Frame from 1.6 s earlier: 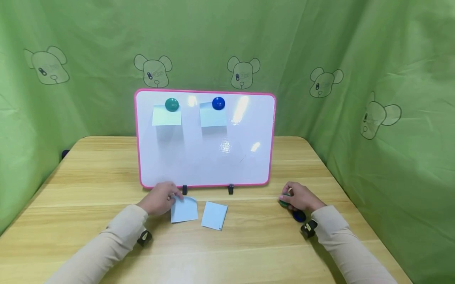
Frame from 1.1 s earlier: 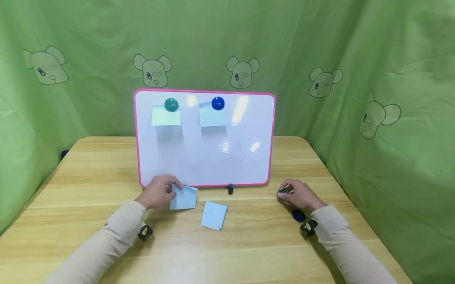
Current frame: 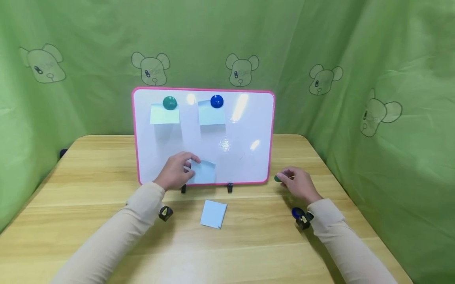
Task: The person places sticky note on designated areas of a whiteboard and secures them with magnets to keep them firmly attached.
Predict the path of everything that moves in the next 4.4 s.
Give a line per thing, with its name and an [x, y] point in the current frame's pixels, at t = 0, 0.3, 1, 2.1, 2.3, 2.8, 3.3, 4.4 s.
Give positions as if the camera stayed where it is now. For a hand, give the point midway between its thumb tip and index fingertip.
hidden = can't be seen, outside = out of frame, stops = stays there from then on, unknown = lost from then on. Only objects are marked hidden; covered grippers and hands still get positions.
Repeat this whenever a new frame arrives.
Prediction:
light blue sticky note: [202, 172] [210, 168] [222, 154] [240, 139] [242, 137] [246, 128] [249, 120] [249, 118]
round green magnet: [278, 178] [279, 170] [276, 158] [271, 140] [270, 137] [267, 129] [263, 120] [255, 107]
left hand: [208, 168] [212, 165] [228, 150] [244, 137] [245, 136] [251, 128] [253, 120] [254, 116]
right hand: [289, 174] [292, 167] [290, 156] [285, 140] [284, 136] [281, 129] [277, 120] [271, 106]

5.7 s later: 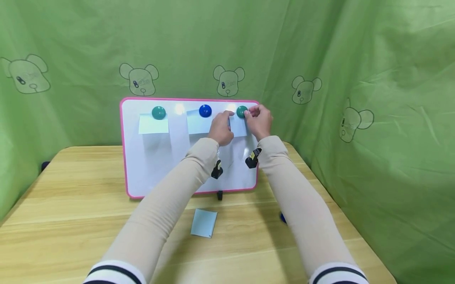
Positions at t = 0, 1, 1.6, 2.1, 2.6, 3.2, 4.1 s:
left hand: [243, 124] [249, 139] [235, 149] [219, 190] [215, 213] [213, 220] [208, 221]
right hand: [258, 112] [271, 119] [281, 148] [283, 185] [287, 212] [289, 214] [293, 214]

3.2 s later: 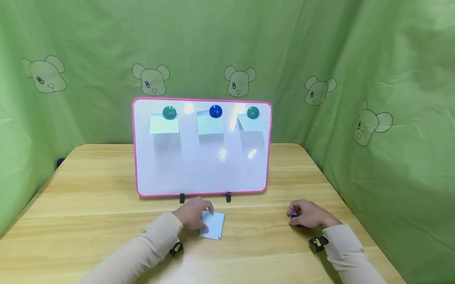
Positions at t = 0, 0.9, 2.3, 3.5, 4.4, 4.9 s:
light blue sticky note: [212, 225] [210, 225] [197, 191] [174, 171] [170, 164] [170, 163]
round blue magnet: [295, 219] [293, 218] [268, 186] [227, 159] [197, 157] [183, 159]
left hand: [221, 222] [216, 222] [204, 186] [181, 169] [178, 165] [178, 164]
right hand: [299, 218] [303, 218] [276, 184] [236, 158] [210, 155] [196, 158]

